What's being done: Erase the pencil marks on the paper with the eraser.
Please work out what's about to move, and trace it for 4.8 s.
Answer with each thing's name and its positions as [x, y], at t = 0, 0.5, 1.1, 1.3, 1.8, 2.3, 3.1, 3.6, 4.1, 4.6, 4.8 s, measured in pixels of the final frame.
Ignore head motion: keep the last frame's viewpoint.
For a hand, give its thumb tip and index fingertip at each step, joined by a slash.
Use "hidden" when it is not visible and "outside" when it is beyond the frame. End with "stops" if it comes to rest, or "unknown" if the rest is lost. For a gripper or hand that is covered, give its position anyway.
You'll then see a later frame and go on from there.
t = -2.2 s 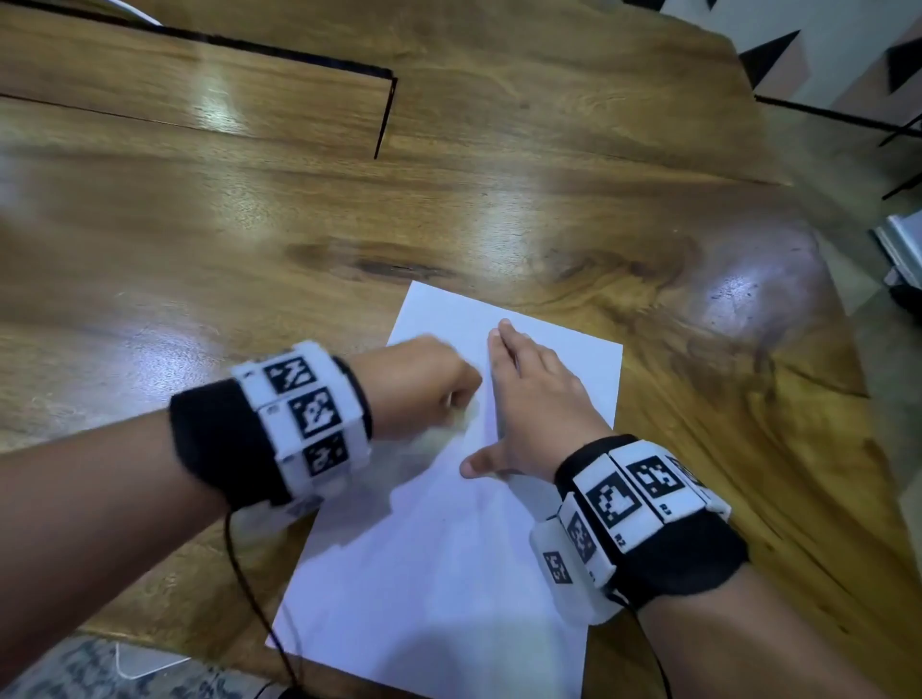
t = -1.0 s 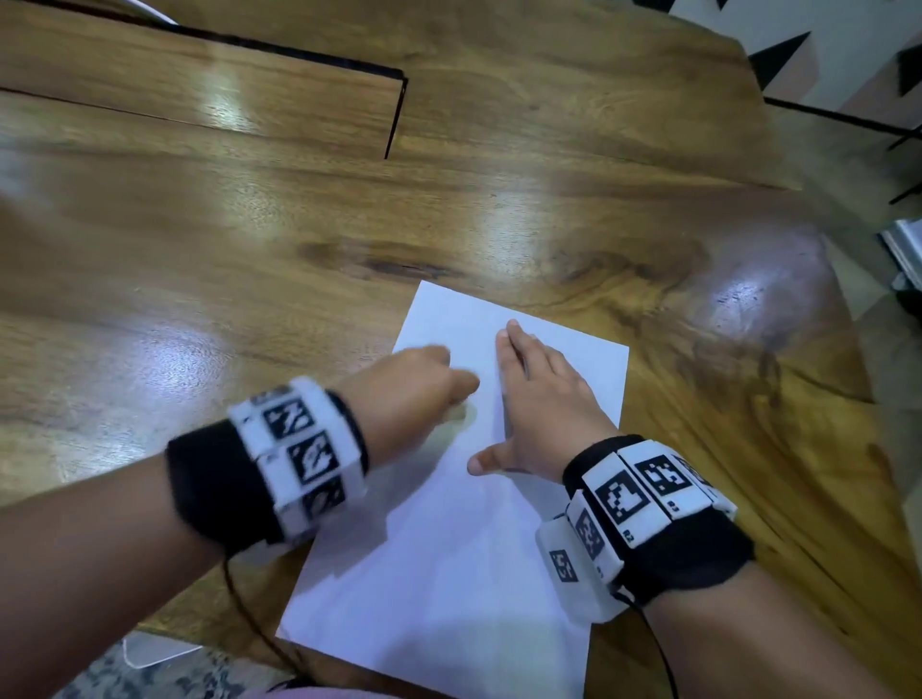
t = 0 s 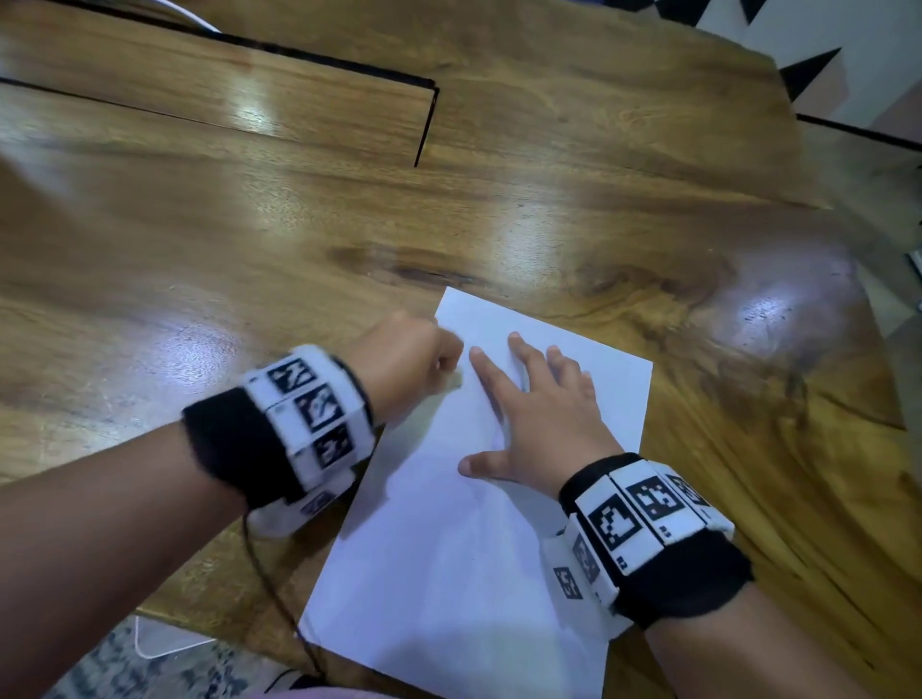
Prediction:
small white eraser: [449, 380] [428, 416] [432, 377] [432, 389] [426, 425] [434, 442] [455, 367] [438, 458] [458, 505] [429, 522] [463, 442]
left hand: [454, 370]/[445, 376] [437, 409]/[427, 407] [443, 375]/[436, 366] [428, 377]/[423, 380] [435, 415]/[420, 420] [437, 433]/[414, 443] [465, 357]/[458, 350] [443, 443]/[436, 442] [461, 504]/[438, 508] [431, 519]/[397, 529] [471, 435]/[460, 435]
right hand: [455, 461]/[474, 339] [454, 463]/[474, 338] [454, 463]/[474, 338] [453, 463]/[475, 339] [454, 463]/[476, 340] [454, 462]/[475, 341] [455, 461]/[476, 340] [470, 505]/[497, 345] stops

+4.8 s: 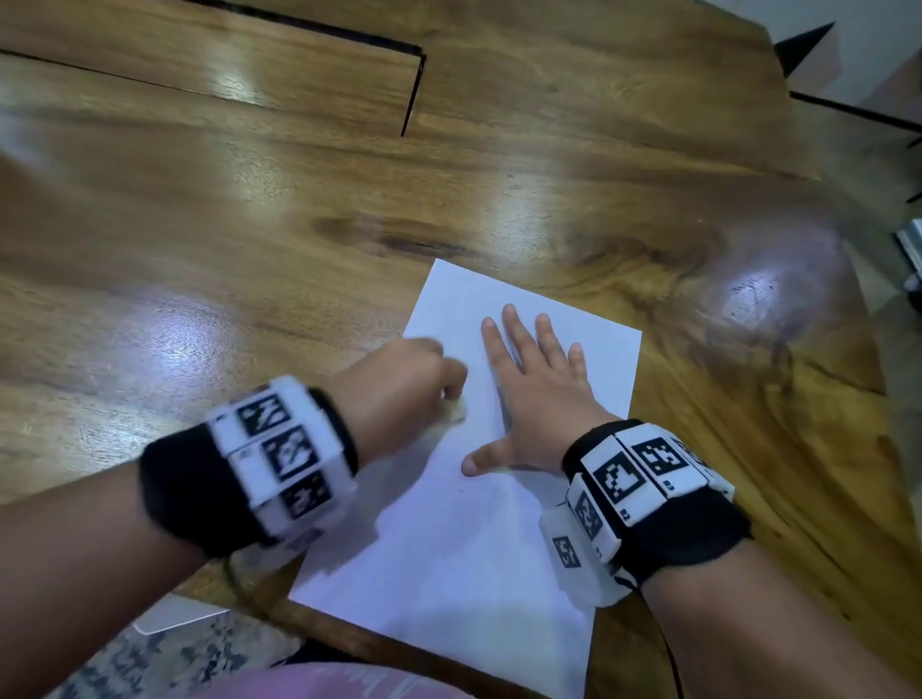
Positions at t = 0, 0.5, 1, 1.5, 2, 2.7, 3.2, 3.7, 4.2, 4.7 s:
small white eraser: [452, 411] [440, 438] [422, 503] [453, 423] [470, 433] [412, 532] [429, 416] [412, 425] [392, 419] [400, 412]
left hand: [460, 403]/[450, 403] [458, 431]/[447, 422] [428, 497]/[395, 504] [458, 409]/[455, 402] [474, 424]/[463, 425] [419, 525]/[394, 537] [437, 404]/[426, 404] [418, 416]/[406, 420] [410, 419]/[395, 414] [407, 410]/[390, 415]
right hand: [456, 470]/[488, 317] [458, 474]/[509, 313] [457, 475]/[510, 313] [473, 415]/[509, 312] [474, 415]/[507, 314] [474, 414]/[507, 313] [446, 439]/[481, 314] [447, 440]/[482, 313] [448, 439]/[443, 321] [431, 446]/[441, 320]

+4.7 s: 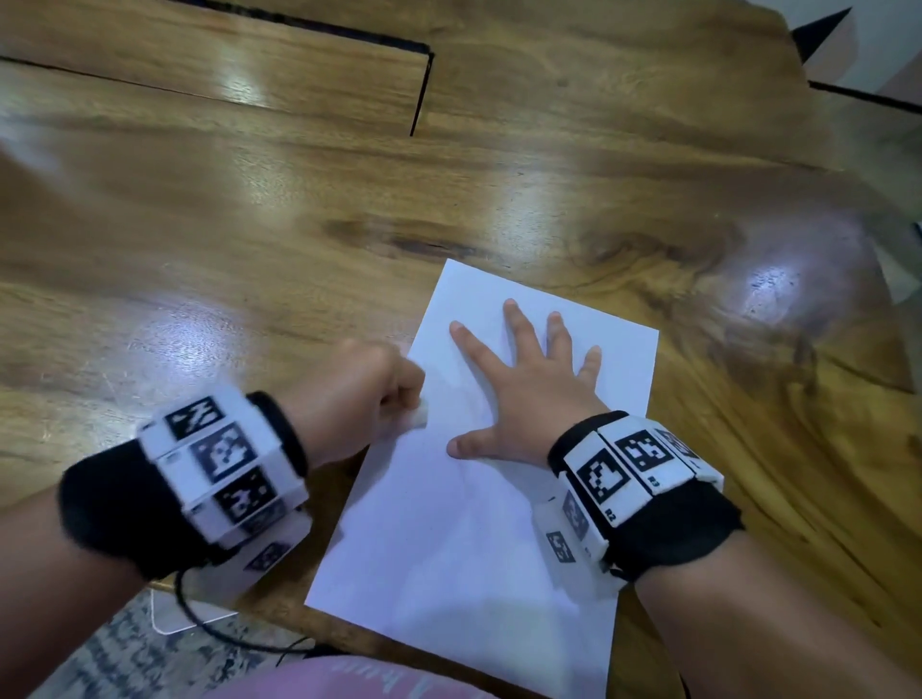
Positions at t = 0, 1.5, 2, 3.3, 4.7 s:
small white eraser: [413, 415] [440, 399] [444, 431] [448, 444] [413, 371]
left hand: [421, 413]/[404, 418] [441, 388]/[432, 398] [443, 423]/[430, 431] [448, 431]/[442, 434] [423, 363]/[406, 366]
right hand: [445, 449]/[453, 321] [444, 449]/[475, 313] [443, 448]/[475, 311] [470, 485]/[504, 314] [426, 486]/[437, 331]

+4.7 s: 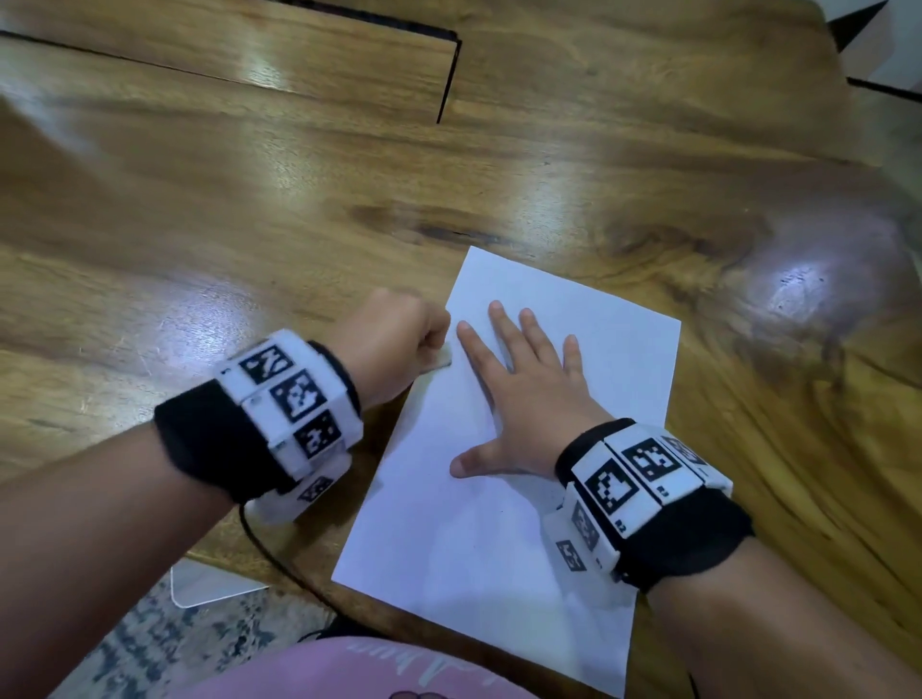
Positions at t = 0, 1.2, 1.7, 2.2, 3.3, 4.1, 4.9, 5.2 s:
small white eraser: [438, 357] [409, 499] [408, 510] [414, 497] [472, 415] [474, 438] [487, 428] [478, 532]
left hand: [447, 349]/[431, 352] [420, 491]/[386, 495] [423, 515]/[385, 516] [421, 495]/[395, 505] [485, 404]/[461, 415] [486, 432]/[475, 430] [495, 418]/[489, 411] [473, 541]/[454, 547]
right hand: [447, 471]/[462, 318] [447, 471]/[462, 318] [448, 471]/[463, 319] [446, 471]/[461, 318] [482, 489]/[480, 316] [482, 489]/[482, 316] [495, 515]/[502, 336] [493, 513]/[503, 337]

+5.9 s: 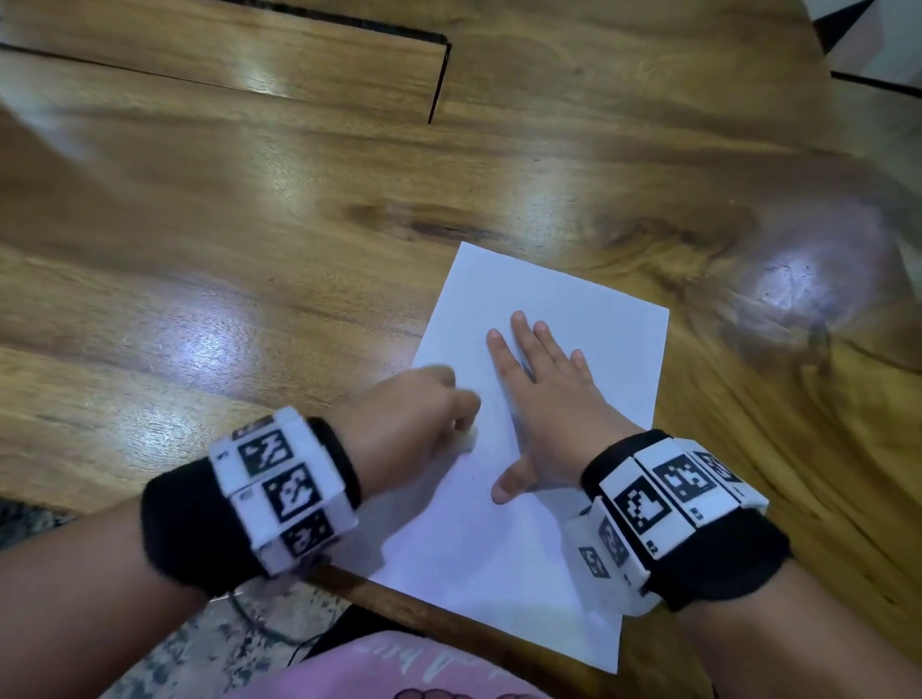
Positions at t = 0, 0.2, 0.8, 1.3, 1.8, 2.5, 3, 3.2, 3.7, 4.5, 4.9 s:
small white eraser: [464, 438] [447, 501] [445, 405] [432, 403] [410, 439] [419, 394] [394, 448] [405, 408] [418, 397] [428, 384] [405, 441]
left hand: [466, 432]/[459, 437] [456, 496]/[428, 500] [454, 399]/[433, 407] [433, 387]/[423, 399] [425, 442]/[396, 440] [436, 384]/[416, 391] [408, 445]/[388, 444] [418, 399]/[401, 399] [430, 391]/[418, 388] [436, 374]/[431, 375] [415, 437]/[396, 441]
right hand: [489, 500]/[494, 327] [490, 500]/[495, 327] [491, 499]/[495, 328] [491, 498]/[495, 327] [451, 482]/[465, 330] [449, 479]/[466, 328] [451, 478]/[464, 329] [448, 479]/[467, 328] [452, 467]/[475, 315] [462, 467]/[470, 319] [463, 468]/[463, 324]

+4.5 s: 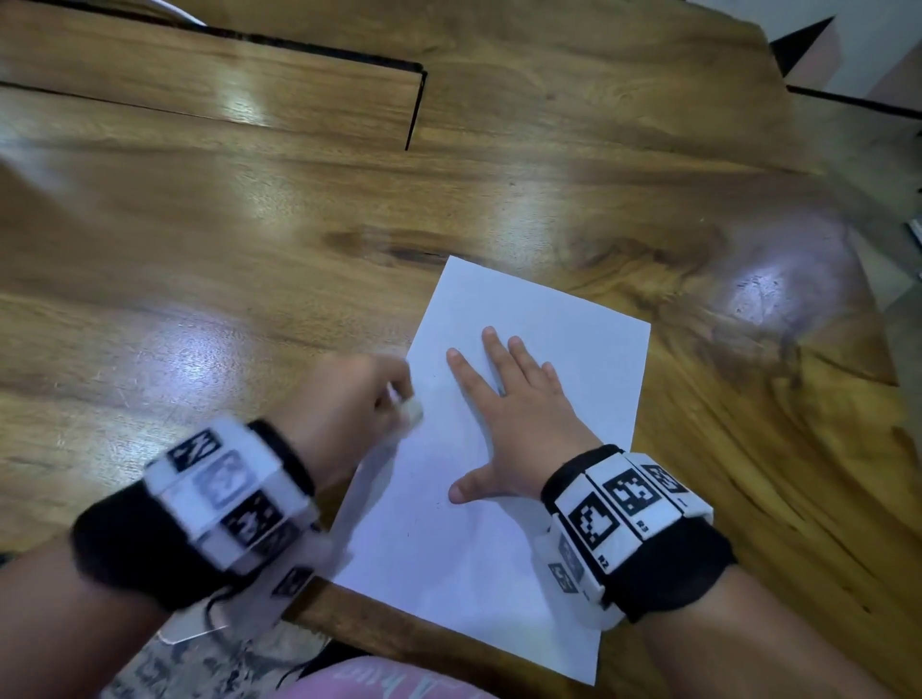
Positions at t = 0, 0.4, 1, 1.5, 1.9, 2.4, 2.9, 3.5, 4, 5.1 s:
small white eraser: [409, 412] [386, 472] [394, 412] [362, 511] [384, 432] [416, 466] [444, 413] [472, 406] [479, 430] [497, 426]
left hand: [417, 401]/[411, 403] [397, 466]/[376, 473] [402, 404]/[395, 402] [375, 514]/[355, 517] [398, 429]/[378, 435] [419, 463]/[401, 473] [459, 402]/[447, 394] [465, 397]/[472, 399] [469, 413]/[482, 418] [507, 406]/[506, 404]
right hand: [446, 493]/[450, 344] [447, 495]/[443, 349] [435, 488]/[446, 342] [438, 493]/[442, 352] [437, 494]/[443, 352] [437, 494]/[443, 352] [479, 511]/[474, 342] [476, 509]/[473, 339] [477, 505]/[476, 338] [509, 512]/[528, 343]

